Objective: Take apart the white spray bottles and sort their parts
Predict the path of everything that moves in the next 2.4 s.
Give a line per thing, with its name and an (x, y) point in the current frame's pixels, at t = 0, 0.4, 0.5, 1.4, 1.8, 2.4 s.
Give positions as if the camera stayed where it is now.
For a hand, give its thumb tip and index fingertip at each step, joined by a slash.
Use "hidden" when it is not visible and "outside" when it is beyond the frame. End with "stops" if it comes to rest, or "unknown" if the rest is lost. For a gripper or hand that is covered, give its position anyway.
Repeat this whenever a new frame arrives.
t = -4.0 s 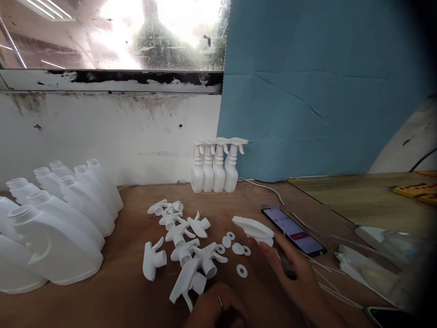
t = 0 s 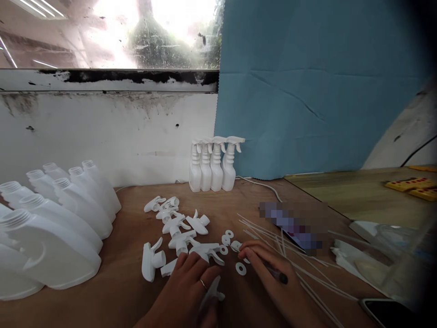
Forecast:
screwdriver with dark handle: (270, 269) (253, 277) (259, 275) (281, 266) (288, 267) (295, 255)
white plastic bottle: (195, 177) (195, 177) (195, 177) (195, 177) (193, 170) (227, 280)
white trigger spray head: (212, 295) (207, 304) (208, 304) (198, 299) (198, 299) hidden
white trigger spray head: (196, 145) (196, 145) (196, 145) (196, 145) (193, 144) (268, 203)
left hand: (206, 300)/(223, 275) (199, 285)/(217, 265) (200, 284)/(215, 270) (193, 174)/(184, 167) (194, 173)/(187, 170) (196, 288)/(204, 251)
right hand: (247, 250)/(243, 260) (234, 265)/(229, 274) (239, 261)/(235, 272) (258, 247)/(259, 269) (264, 244)/(261, 261) (290, 257)/(257, 235)

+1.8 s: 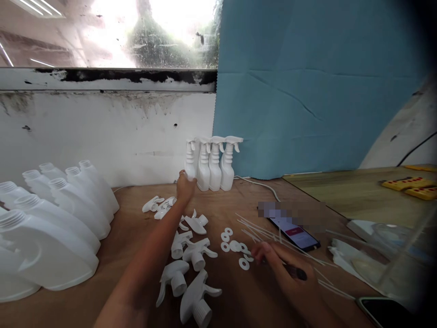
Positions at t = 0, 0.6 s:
screwdriver with dark handle: (285, 267) (292, 255)
white plastic bottle: (190, 170) (223, 281)
white trigger spray head: (191, 144) (263, 203)
left hand: (192, 173)/(185, 170) (193, 289)/(202, 251)
right hand: (262, 244)/(258, 261) (287, 257)/(255, 235)

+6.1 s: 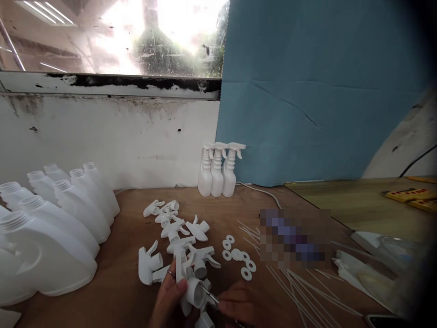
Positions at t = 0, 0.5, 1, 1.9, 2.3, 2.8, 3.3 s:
screwdriver with dark handle: hidden hidden hidden (238, 302) (240, 307) (296, 294) hidden
white trigger spray head: (204, 321) (204, 321) (204, 321) (197, 312) (222, 327) (225, 327) (225, 327)
white trigger spray head: (188, 285) (200, 292) (197, 283) (164, 242) (166, 244) (167, 253) hidden
white ring washer: hidden hidden hidden (190, 294) (200, 303) (239, 276) (239, 276)
left hand: (187, 277)/(188, 252) (207, 281)/(207, 265) (202, 260)/(206, 261) (168, 239)/(165, 226) (171, 240)/(171, 232) (197, 203)/(196, 198) (211, 180)/(203, 173)

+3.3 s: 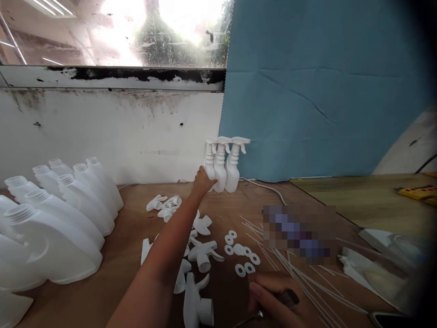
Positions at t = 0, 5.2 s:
white plastic bottle: (209, 173) (35, 286)
white trigger spray head: (211, 144) (229, 284)
left hand: (213, 175)/(206, 168) outside/(225, 283)

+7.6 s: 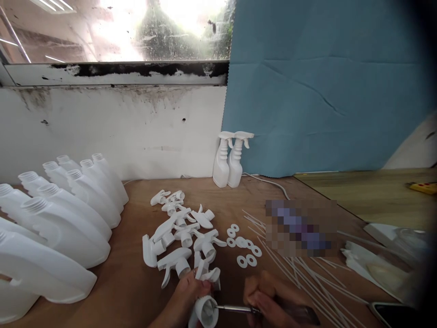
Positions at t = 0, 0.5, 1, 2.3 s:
white trigger spray head: (203, 312) (203, 305) (199, 267) (205, 283)
white ring washer: hidden (207, 304) (240, 259) (246, 283)
left hand: (213, 280)/(209, 286) (205, 272)/(211, 283) (205, 271)/(203, 249) (225, 177)/(228, 157)

